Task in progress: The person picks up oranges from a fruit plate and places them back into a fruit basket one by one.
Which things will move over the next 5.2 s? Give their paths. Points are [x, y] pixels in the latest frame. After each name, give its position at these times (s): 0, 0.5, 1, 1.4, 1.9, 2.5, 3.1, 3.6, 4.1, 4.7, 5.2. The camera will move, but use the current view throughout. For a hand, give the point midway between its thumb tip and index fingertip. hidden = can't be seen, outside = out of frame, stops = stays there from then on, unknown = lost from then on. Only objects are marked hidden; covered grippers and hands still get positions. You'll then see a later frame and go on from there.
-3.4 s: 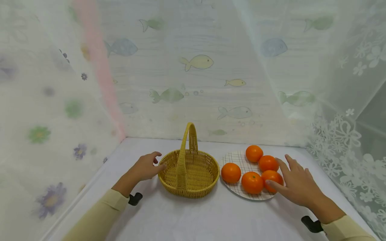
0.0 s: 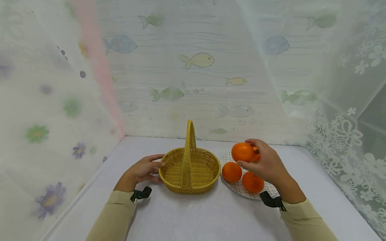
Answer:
orange: [242, 153] [224, 152] [211, 159] [206, 164] [201, 172] [199, 175] stops
right hand: [239, 152] [220, 151] [208, 157] [204, 163] [197, 171] [195, 173] [197, 173] [208, 172] [223, 172] [240, 173] [245, 175]

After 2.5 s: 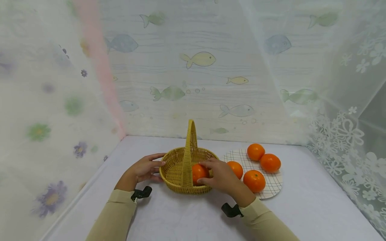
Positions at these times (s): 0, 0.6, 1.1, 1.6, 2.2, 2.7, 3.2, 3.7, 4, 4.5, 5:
orange: [254, 181] [254, 181] [254, 181] [254, 181] [254, 181] [254, 180] [255, 180] [255, 179] [252, 174] [246, 168] [235, 165]
right hand: [196, 172] [197, 172] [209, 171] [223, 171] [241, 172] [246, 175] [247, 177] [248, 175] [247, 172] [240, 167] [230, 165]

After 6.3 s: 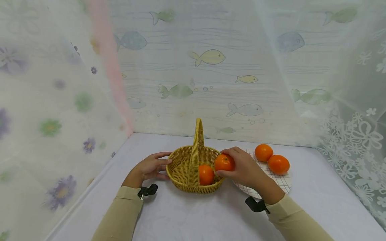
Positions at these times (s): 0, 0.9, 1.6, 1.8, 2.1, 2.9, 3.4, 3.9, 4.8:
orange: [224, 164] [211, 162] [207, 158] [207, 158] [206, 160] [205, 165] [206, 167] stops
right hand: [217, 163] [205, 160] [201, 158] [200, 158] [200, 159] [200, 163] [201, 165] [205, 164] [229, 160]

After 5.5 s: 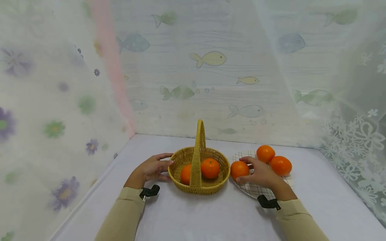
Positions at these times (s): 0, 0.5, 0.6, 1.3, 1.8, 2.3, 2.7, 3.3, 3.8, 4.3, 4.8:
orange: [240, 171] [240, 171] [240, 170] [241, 168] [241, 165] [237, 165] [228, 165] [222, 168] [218, 167] [213, 168] [209, 172]
right hand: [236, 169] [235, 170] [236, 169] [237, 166] [236, 164] [232, 164] [224, 164] [217, 166] [214, 167] [210, 167] [206, 171]

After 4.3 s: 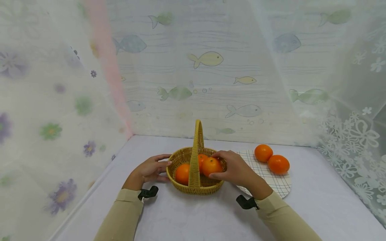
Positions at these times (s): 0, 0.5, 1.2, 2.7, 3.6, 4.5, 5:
orange: [212, 168] [207, 172] [204, 173] [205, 177] stops
right hand: [208, 167] [204, 171] [200, 172] [207, 171] [230, 159] [251, 150] [259, 150]

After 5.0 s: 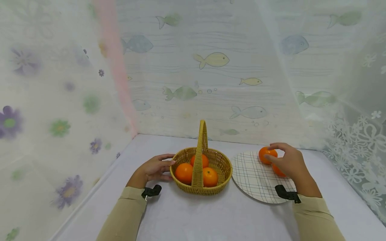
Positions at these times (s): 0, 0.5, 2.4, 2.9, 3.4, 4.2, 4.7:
orange: [279, 169] [281, 167] [281, 165] [280, 159] [276, 156] [262, 151] [252, 152]
right hand: [264, 152] [269, 155] [277, 160] [274, 155] [270, 152] [259, 148] [249, 150]

